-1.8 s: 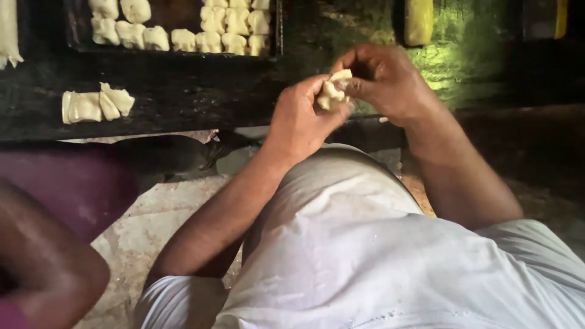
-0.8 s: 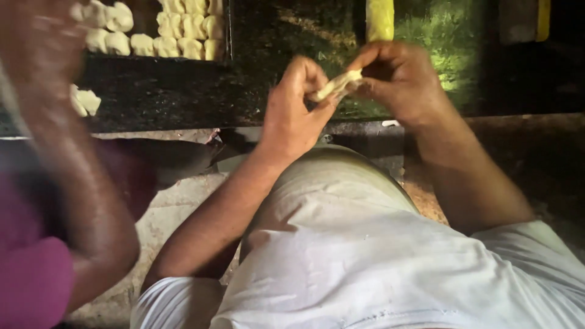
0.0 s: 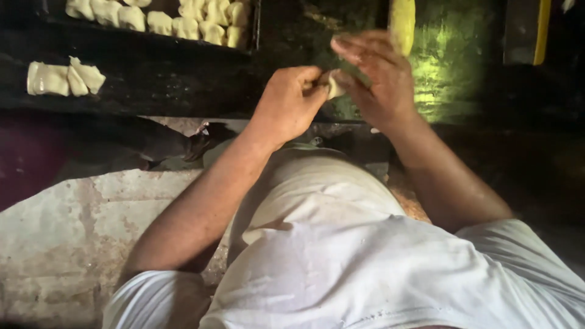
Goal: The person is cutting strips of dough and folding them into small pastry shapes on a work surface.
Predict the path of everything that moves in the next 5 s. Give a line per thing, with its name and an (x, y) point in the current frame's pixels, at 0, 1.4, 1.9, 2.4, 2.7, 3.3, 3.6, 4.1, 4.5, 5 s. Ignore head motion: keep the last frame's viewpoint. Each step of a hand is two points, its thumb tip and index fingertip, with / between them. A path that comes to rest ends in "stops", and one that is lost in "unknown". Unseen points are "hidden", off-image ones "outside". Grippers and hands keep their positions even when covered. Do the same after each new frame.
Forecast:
small folded dough piece: (333, 84) (191, 6) stops
long dough strip: (402, 20) (402, 20) (402, 20) outside (484, 118) (547, 95) (551, 91) (545, 104) (519, 112) (492, 124)
left hand: (326, 87)/(319, 79) (189, 145)/(180, 127) (223, 126)/(220, 109) (394, 93)/(400, 57) (397, 70)/(425, 47) (454, 86)/(445, 97) (461, 80)/(455, 93) (443, 81)/(441, 96) (418, 87)/(416, 104) (401, 87)/(400, 103)
right hand: (337, 72)/(340, 64) (198, 4)/outside unknown

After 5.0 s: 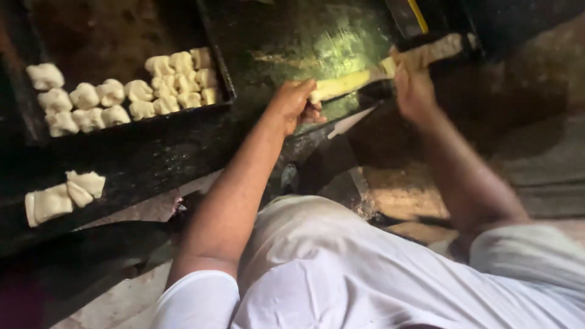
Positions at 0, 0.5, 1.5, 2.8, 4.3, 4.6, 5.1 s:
long dough strip: (384, 69) (388, 71) (386, 61) (362, 22) (331, 42) stops
metal dough scraper with yellow handle: (408, 16) (408, 16) (408, 16) hidden outside (305, 107) (272, 86)
left hand: (317, 80)/(324, 92) (313, 85)/(319, 96) (299, 86)/(306, 96) (245, 79)/(242, 81) (246, 107)/(218, 83) (266, 108)/(240, 84) (221, 114)/(215, 104)
right hand: (394, 75)/(389, 58) (381, 88)/(375, 75) (332, 103)/(328, 74) (272, 104)/(261, 72) (395, 25)/(385, 14) (310, 96)/(301, 85) (283, 75)/(280, 73)

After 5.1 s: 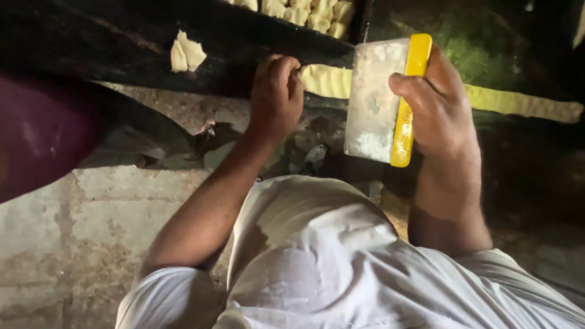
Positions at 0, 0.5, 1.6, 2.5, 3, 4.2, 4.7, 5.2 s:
metal dough scraper with yellow handle: (388, 101) (374, 101) (521, 80) outside (563, 55) hidden hidden hidden
small cut dough piece: hidden (304, 57) (304, 57) (304, 57) (264, 47) (422, 83) (434, 82) (468, 74)
left hand: (296, 78)/(297, 65) (289, 76)/(286, 70) (284, 44)/(286, 41) (250, 35)/(254, 22) (233, 50)/(231, 28) (433, 88)/(433, 82) (438, 73)/(436, 70) (475, 77)/(478, 62)
right hand: (389, 83)/(387, 79) (382, 84)/(395, 79) (515, 76)/(521, 82) (576, 115)/(584, 121) (568, 48)/(573, 48) (437, 79)/(439, 65) (446, 80)/(450, 76) (483, 64)/(490, 54)

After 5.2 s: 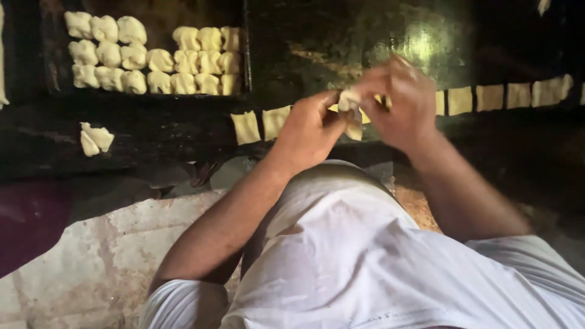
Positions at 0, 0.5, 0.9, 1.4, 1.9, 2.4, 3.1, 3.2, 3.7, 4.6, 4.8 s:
small cut dough piece: (350, 110) (331, 110) (310, 95) (305, 95) (144, 63) (161, 26) stops
small cut dough piece: (245, 128) (245, 128) (245, 128) (245, 128) (245, 128) (245, 128) (261, 131) (292, 123) (342, 115) (377, 92) (378, 94)
left hand: (349, 116)/(352, 98) (330, 112)/(332, 105) (300, 110)/(265, 58) (206, 148)/(184, 122) (196, 164)/(179, 143) (185, 160)/(174, 144) (263, 140)/(260, 118) (289, 130)/(283, 109) (343, 125)/(340, 114) (382, 100)/(376, 93) (388, 109)/(388, 90)
right hand: (360, 97)/(359, 90) (337, 121)/(338, 111) (319, 91)/(317, 59) (321, 89)/(321, 75) (188, 40)/(196, 29) (210, 44)/(205, 30) (337, 106)/(331, 97) (336, 122)/(326, 108) (462, 56)/(463, 49) (419, 99)/(416, 88) (386, 85)/(387, 67)

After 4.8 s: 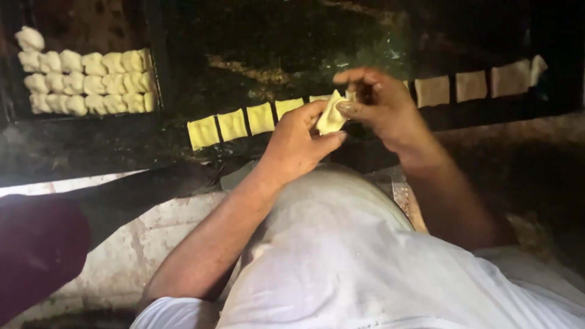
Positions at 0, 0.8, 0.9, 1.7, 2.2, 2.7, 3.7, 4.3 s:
small cut dough piece: (332, 113) (317, 120) (315, 111) (298, 112) (301, 76) (289, 73) hidden (165, 28)
small cut dough piece: (203, 133) (203, 133) (203, 133) (203, 133) (203, 133) (203, 133) (203, 133) (220, 155)
left hand: (340, 130)/(342, 108) (309, 130)/(304, 128) (308, 134)/(293, 139) (291, 125)/(298, 114) (248, 131)/(219, 102) (211, 142)/(200, 136) (178, 37)/(171, 26) (225, 126)/(243, 131)
right hand: (342, 102)/(342, 83) (317, 116)/(310, 99) (313, 121)/(302, 99) (300, 138)/(297, 136) (291, 81)/(294, 73) (270, 86)/(269, 64) (274, 120)/(269, 111) (259, 146)/(244, 122)

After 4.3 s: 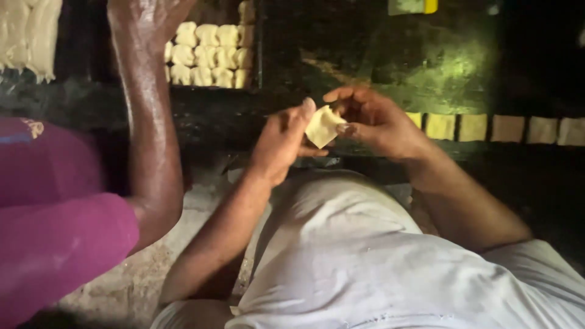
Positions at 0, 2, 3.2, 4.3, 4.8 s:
small cut dough piece: (324, 126) (455, 86) (308, 98) hidden outside
small cut dough piece: (330, 142) (330, 142) (330, 142) (323, 126) (377, 90)
left hand: (312, 106)/(323, 115) (423, 100)/(424, 83) (296, 95)/(277, 68) unknown
right hand: (342, 130)/(333, 104) (541, 60)/(534, 58) (314, 80)/(314, 74) (337, 130)/(342, 119) (420, 85)/(421, 89)

